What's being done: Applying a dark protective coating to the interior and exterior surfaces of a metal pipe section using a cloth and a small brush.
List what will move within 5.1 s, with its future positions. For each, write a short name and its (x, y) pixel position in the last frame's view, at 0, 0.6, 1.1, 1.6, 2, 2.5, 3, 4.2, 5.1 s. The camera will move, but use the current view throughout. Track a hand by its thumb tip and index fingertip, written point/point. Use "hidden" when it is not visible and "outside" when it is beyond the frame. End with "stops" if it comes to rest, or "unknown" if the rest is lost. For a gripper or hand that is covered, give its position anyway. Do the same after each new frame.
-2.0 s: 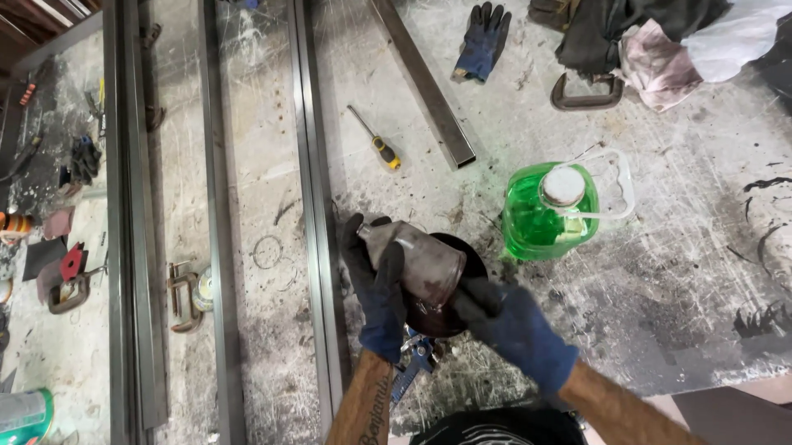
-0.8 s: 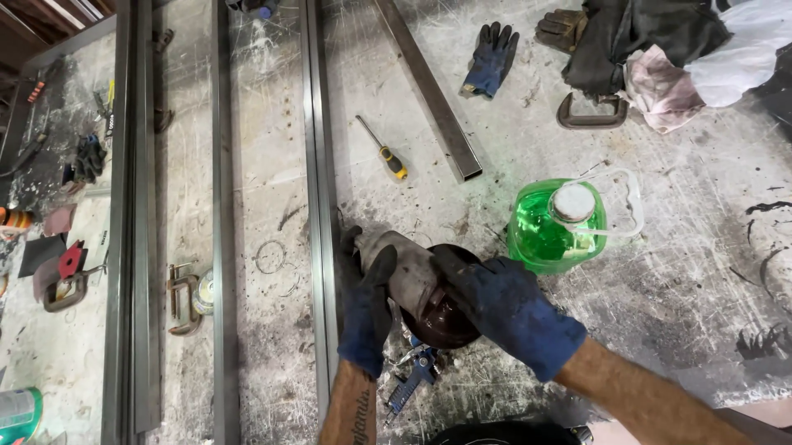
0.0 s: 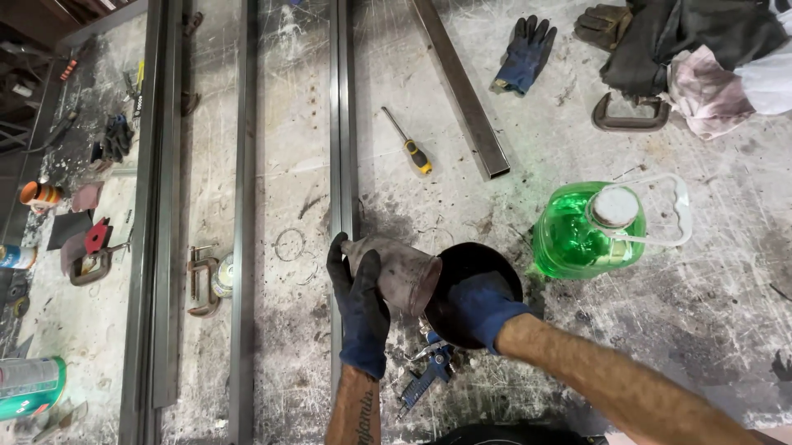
paint-stained gray spray gun cup: (397, 273) (454, 264) (445, 264) (438, 257) (435, 255) (436, 252) (440, 257) (449, 265) (455, 254)
left hand: (368, 249)/(338, 236) (423, 242)/(399, 216) (413, 246)/(380, 214) (413, 246)/(375, 215) (418, 246)/(381, 213) (419, 244)/(377, 213) (420, 247)/(383, 214) (418, 251)/(392, 219) (428, 243)/(400, 210)
right hand: (442, 301)/(448, 279) (501, 298)/(489, 276) (486, 301)/(487, 281) (497, 300)/(490, 276) (515, 307)/(500, 289) (522, 308)/(509, 285) (525, 313)/(512, 293) (490, 303)/(486, 283) (489, 309)/(470, 293)

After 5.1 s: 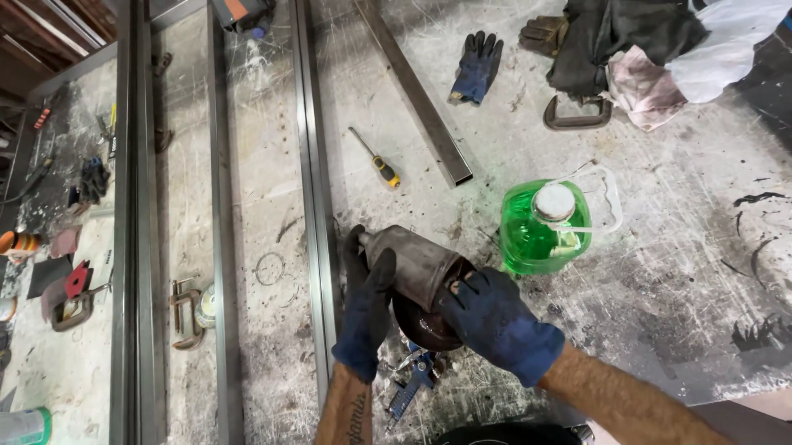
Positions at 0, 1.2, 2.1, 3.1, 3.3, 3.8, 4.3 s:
paint-stained gray spray gun cup: (416, 265) (373, 284) (409, 268) (403, 274) (397, 273) (393, 273) (393, 282)
small paintbrush: hidden (446, 288) hidden (452, 308) (454, 295) (456, 317) (464, 297)
left hand: (386, 256)/(363, 227) (354, 289)/(333, 259) (379, 258)/(350, 235) (389, 269)/(345, 238) (379, 269)/(338, 239) (371, 269)/(334, 240) (372, 276)/(337, 248)
right hand: (457, 315)/(437, 301) (462, 303)/(459, 297) (437, 309)/(443, 320) (471, 315)/(457, 302) (479, 315)/(465, 297) (487, 330)/(471, 311) (499, 330)/(491, 320)

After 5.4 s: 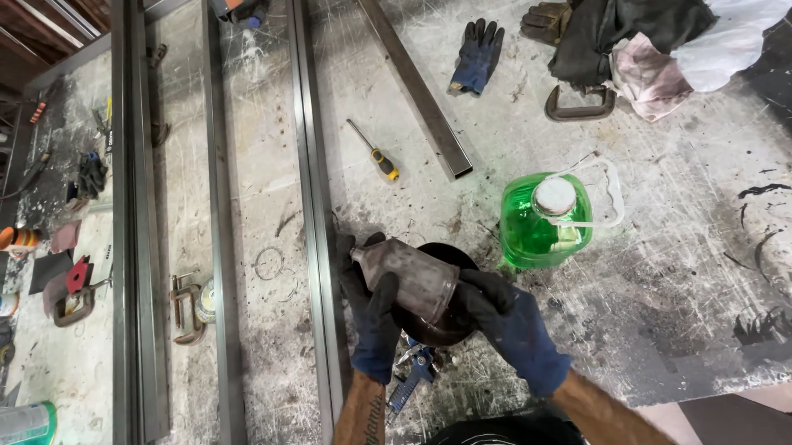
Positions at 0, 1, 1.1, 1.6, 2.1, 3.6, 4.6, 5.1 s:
paint-stained gray spray gun cup: (410, 277) (394, 274) (401, 280) (370, 276) (365, 288) (389, 269) (392, 271) (384, 264)
left hand: (389, 275)/(347, 243) (379, 266)/(335, 236) (384, 270)/(335, 238) (357, 273)/(318, 253) (349, 272)/(335, 261) (357, 265)/(335, 232) (372, 272)/(332, 238) (369, 260)/(338, 223)
right hand: (465, 305)/(457, 285) (453, 296)/(429, 292) (443, 309)/(438, 298) (456, 310)/(460, 314) (436, 298)/(439, 300) (427, 326)/(427, 294) (482, 320)/(487, 321) (476, 332)/(484, 321)

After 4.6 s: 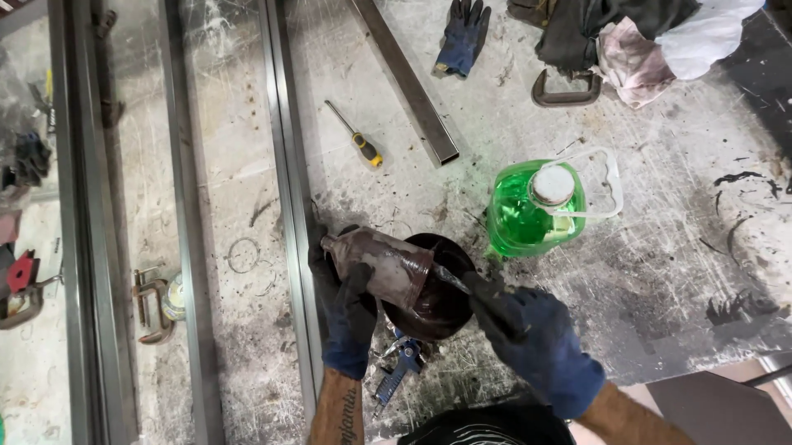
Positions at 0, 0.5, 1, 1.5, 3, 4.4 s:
paint-stained gray spray gun cup: (382, 265) (374, 257) (365, 269) (348, 263) (371, 285) (389, 267)
small paintbrush: (453, 281) (453, 287) hidden hidden hidden (478, 307)
left hand: (362, 266)/(317, 231) (358, 253)/(323, 214) (352, 270)/(316, 220) (331, 266)/(293, 230) (373, 287)/(302, 265) (404, 263)/(341, 247)
right hand: (478, 314)/(483, 315) (470, 326)/(479, 315) (439, 310)/(441, 287) (443, 288)/(438, 258) (447, 297)/(444, 282) (509, 338)/(503, 316)

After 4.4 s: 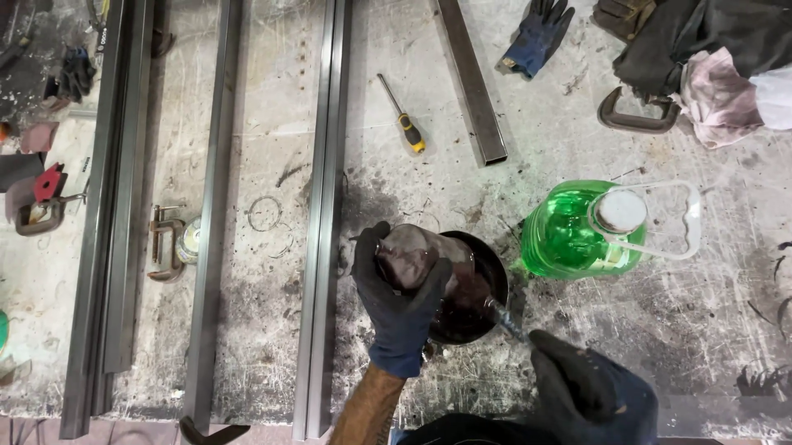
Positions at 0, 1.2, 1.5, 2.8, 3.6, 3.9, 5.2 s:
paint-stained gray spray gun cup: (422, 261) (441, 283) (441, 284) (406, 285) (407, 277) (411, 277) (426, 254)
small paintbrush: (507, 323) (453, 271) (444, 266) hidden hidden hidden hidden
left hand: (438, 259)/(378, 228) (470, 300)/(429, 259) (470, 304)/(430, 256) (427, 307)/(398, 267) (430, 300)/(383, 247) (438, 296)/(393, 250) (450, 270)/(410, 227)
right hand: (535, 363)/(532, 339) (484, 274)/(485, 253) (467, 266)/(464, 251) (467, 295)/(443, 260) (436, 280)/(416, 257) (430, 280)/(412, 260) (434, 324)/(424, 316)

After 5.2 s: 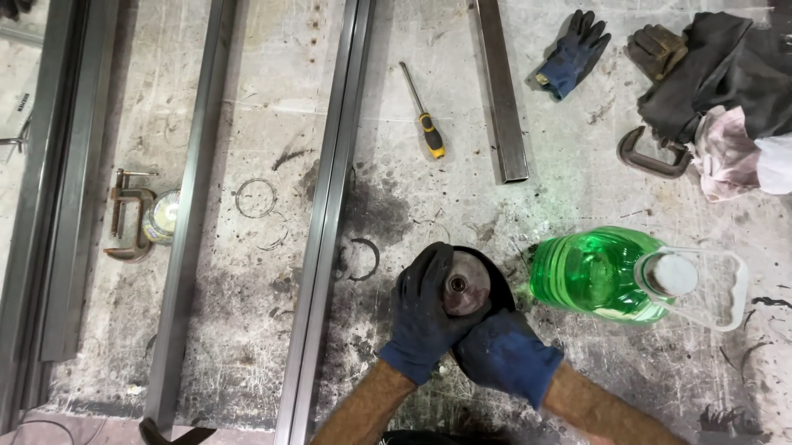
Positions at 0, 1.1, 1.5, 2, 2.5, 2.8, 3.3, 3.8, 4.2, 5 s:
paint-stained gray spray gun cup: (463, 284) (469, 299) (473, 303) (476, 300) (476, 304) (478, 300) (476, 301) (473, 299) stops
small paintbrush: hidden (506, 341) (521, 328) (499, 321) (496, 337) (518, 330) (520, 336) (519, 349) (495, 354) (490, 362)
left hand: (486, 306)/(448, 252) (486, 318)/(462, 264) (485, 318)/(471, 264) (481, 324)/(473, 265) (481, 320)/(470, 265) (481, 318)/(472, 266) (481, 325)/(468, 265) (480, 326)/(465, 265) (483, 321)/(460, 262) (484, 328)/(458, 262)
right hand: (455, 353)/(444, 343) (529, 360)/(512, 335) (556, 357)/(549, 330) (522, 350)/(516, 334) (515, 364)/(507, 340) (530, 367)/(523, 347) (532, 379)/(530, 360) (529, 389)/(542, 382) (508, 386)/(517, 373) (522, 389)/(511, 381)

